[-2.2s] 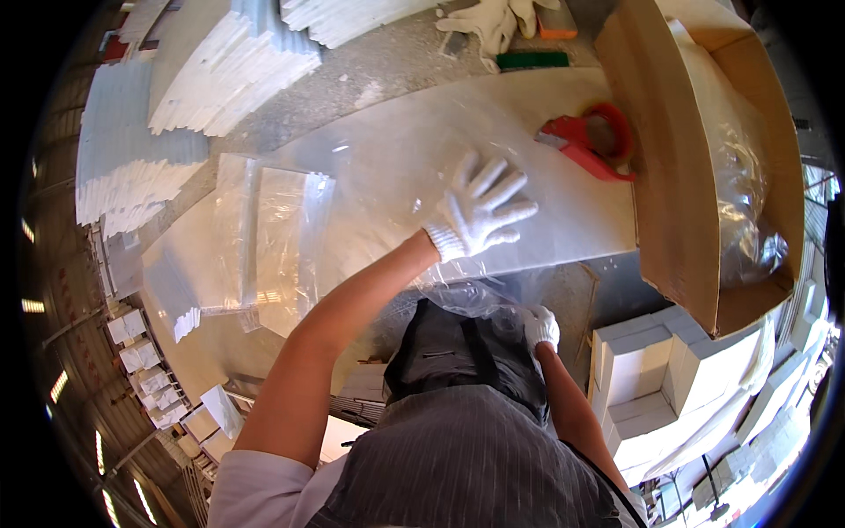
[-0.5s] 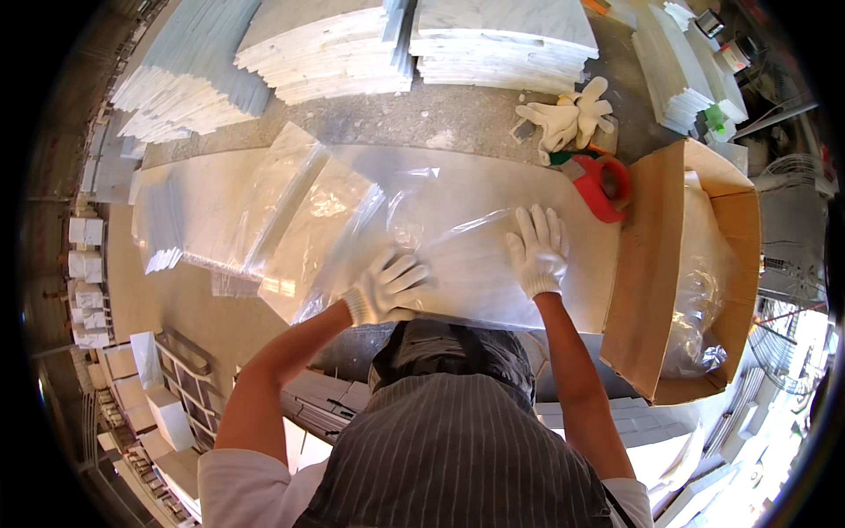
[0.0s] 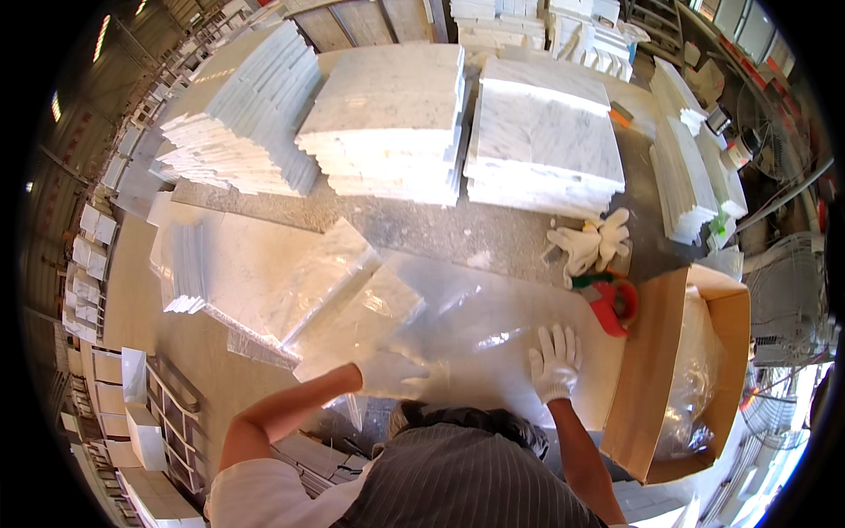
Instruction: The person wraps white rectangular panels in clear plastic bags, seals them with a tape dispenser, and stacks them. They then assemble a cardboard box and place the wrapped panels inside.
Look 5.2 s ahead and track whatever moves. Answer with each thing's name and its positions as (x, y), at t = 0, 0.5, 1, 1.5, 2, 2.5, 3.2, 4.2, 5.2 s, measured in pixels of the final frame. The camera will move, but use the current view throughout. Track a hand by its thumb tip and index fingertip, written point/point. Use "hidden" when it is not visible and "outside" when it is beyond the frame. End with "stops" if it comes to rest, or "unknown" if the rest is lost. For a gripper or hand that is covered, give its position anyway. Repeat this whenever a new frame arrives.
clear plastic sheet: (469, 337) (468, 346) (473, 348) (478, 355) (482, 349) (488, 336) (498, 340) (506, 333) (501, 367)
white marble panel: (380, 112) (388, 125) (391, 125) (390, 125) (455, 272) (500, 378) (498, 373) (530, 362) (530, 362)
left hand: (417, 383)/(426, 359) (332, 118)/(314, 112) (356, 139)/(346, 103) (388, 163)/(400, 108) (425, 329)/(439, 250) (495, 403)/(517, 356) (488, 397)/(521, 363) (466, 310)/(461, 300) (442, 371)/(453, 362)
right hand: (535, 353)/(544, 332) (537, 359)/(546, 339) (540, 362)/(549, 343) (539, 362)/(548, 343) (537, 352)/(546, 331) (558, 341)/(559, 319) (565, 339)/(561, 320) (562, 333)/(571, 320) (573, 387)/(567, 379)

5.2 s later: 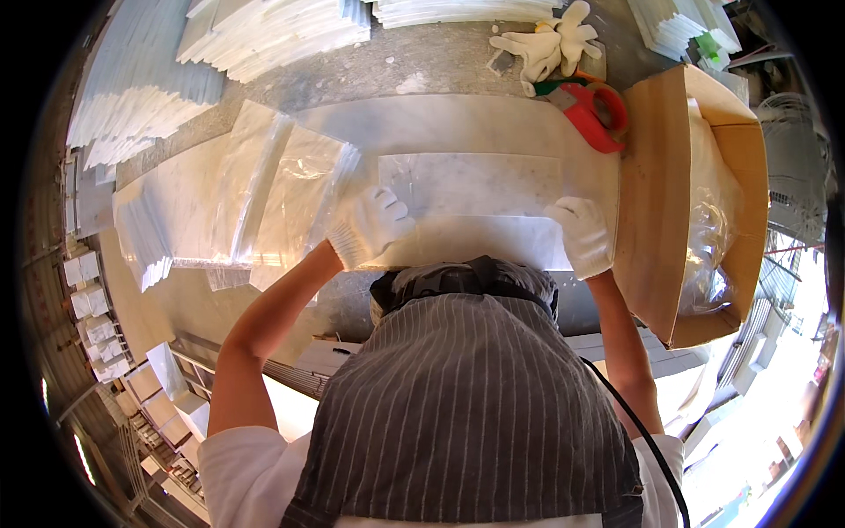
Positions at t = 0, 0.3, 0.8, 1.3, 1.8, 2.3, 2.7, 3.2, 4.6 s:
clear plastic sheet: (469, 205) (469, 206) (465, 199) (463, 202) (463, 201) (461, 203) (446, 212) stops
left hand: (400, 225)/(409, 212) (482, 214)/(496, 193) (479, 221)/(482, 205) (405, 195)/(385, 166) (422, 207)/(437, 192) outside outside outside outside
right hand: (563, 219)/(554, 210) (571, 236)/(565, 228) (540, 201)/(565, 177) (542, 200)/(564, 182) (543, 207)/(550, 188) (543, 212)/(548, 194) (544, 222)/(549, 201) stops

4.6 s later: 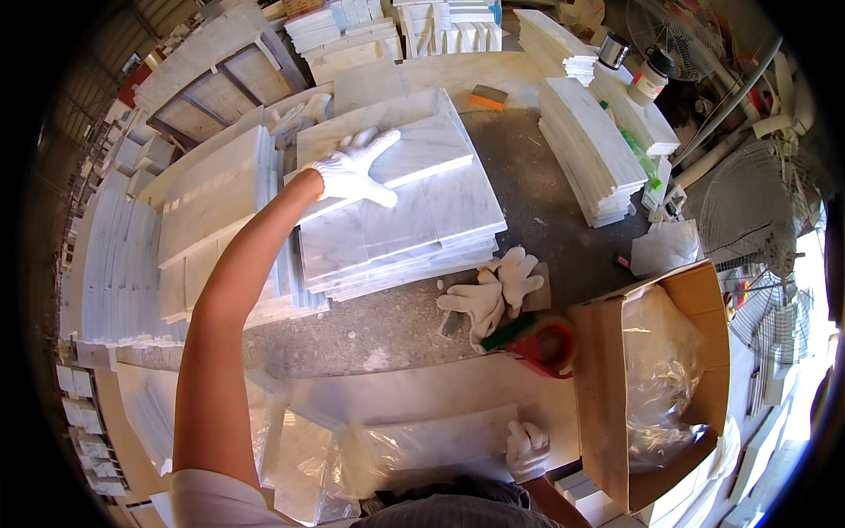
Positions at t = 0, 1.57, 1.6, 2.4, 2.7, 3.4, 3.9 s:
clear plastic sheet: (429, 449) (452, 450) (450, 447) (442, 446) (444, 453) (450, 463) (452, 478)
white marble panel: (383, 161) (444, 428) (446, 427) (443, 424) (446, 432) stops
left hand: (387, 203)/(394, 135) (450, 455)/(469, 415) (450, 453)/(469, 414) (447, 449)/(468, 412) (449, 456)/(446, 422) (395, 480)/(402, 482) (394, 492)/(396, 489)
right hand: (511, 437)/(513, 425) (546, 466)/(548, 460) (544, 470)/(549, 463) (511, 463)/(511, 468) (525, 466)/(525, 471) (517, 458)/(517, 467) (527, 464)/(526, 466)

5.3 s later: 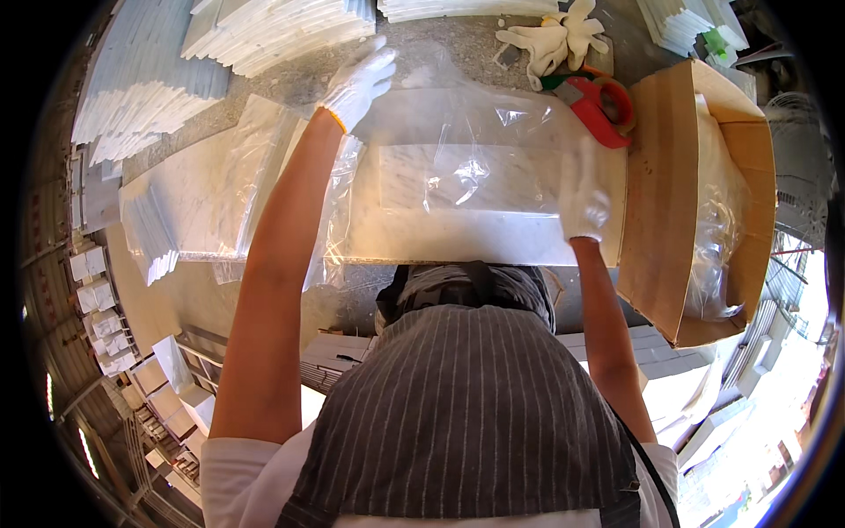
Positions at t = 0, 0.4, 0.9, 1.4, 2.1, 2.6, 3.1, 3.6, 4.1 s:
left hand: (385, 53)/(383, 45) (399, 155)/(368, 139) (408, 175)/(376, 154) (378, 144)/(375, 142) (392, 213)/(383, 208) (398, 204)/(379, 198) (379, 197)/(374, 198) (398, 200)/(384, 191) (377, 185)/(366, 179)
right hand: (549, 169)/(568, 141) (546, 164)/(572, 147) (565, 129)/(565, 137) (562, 129)/(565, 143) (556, 133)/(559, 143) (563, 131)/(563, 143) stops

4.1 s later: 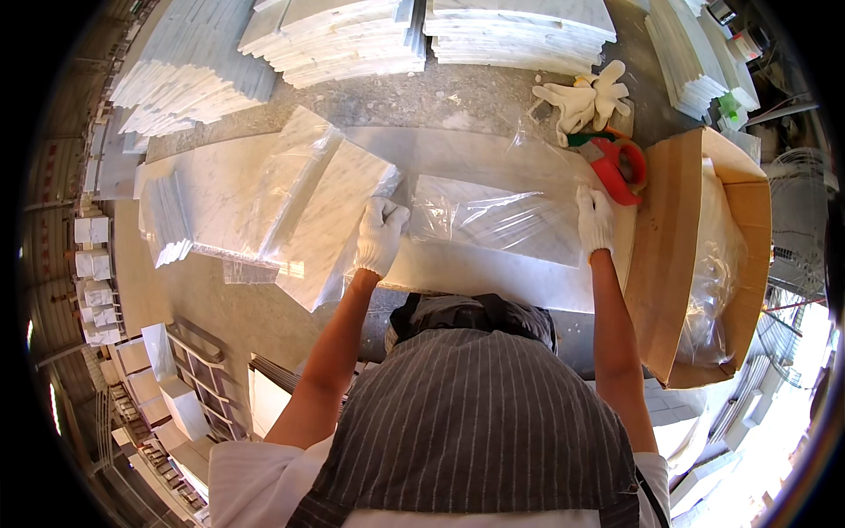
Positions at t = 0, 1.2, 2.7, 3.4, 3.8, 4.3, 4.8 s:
left hand: (405, 215)/(396, 208) (427, 221)/(412, 211) (457, 165)/(447, 148) outside/(264, 4) outside/(268, 2) outside (352, 16)/outside
right hand: (583, 186)/(580, 197) (581, 186)/(578, 196) (577, 186)/(578, 204) (588, 201)/(584, 217) (591, 203)/(588, 220) (590, 201)/(587, 219) (585, 199)/(580, 215)

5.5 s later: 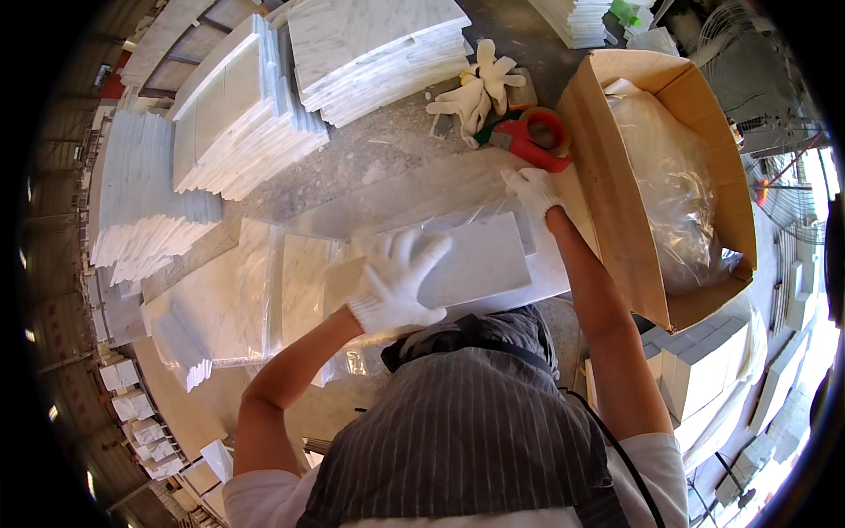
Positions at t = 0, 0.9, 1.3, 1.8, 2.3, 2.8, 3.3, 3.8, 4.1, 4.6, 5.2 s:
clear plastic sheet: (409, 218) (424, 206) (437, 204) (430, 231) (440, 277) (443, 270) (449, 263) (439, 273) (450, 272) (438, 267) (428, 267)
white marble panel: (429, 271) (448, 245) stops
white marble panel: outside outside outside outside outside outside outside outside outside outside (377, 9)
left hand: (433, 307)/(440, 238) (462, 276)/(472, 217) (440, 263)/(388, 222) (386, 234)/(339, 201) (372, 299)/(372, 296) (427, 295)/(419, 266) (389, 162)/(364, 133) (465, 42)/(444, 12) (466, 28)/(463, 17) (434, 3)/outside outside/(377, 1)
right hand: (504, 171)/(513, 192) (502, 178)/(504, 183) (485, 155)/(481, 142) (530, 206)/(518, 201) (530, 305)/(526, 298) (527, 287)/(524, 288) (522, 283)/(522, 284) (522, 294)/(522, 295) (519, 298)/(520, 298) (520, 293)/(519, 293) (518, 290)/(515, 291)

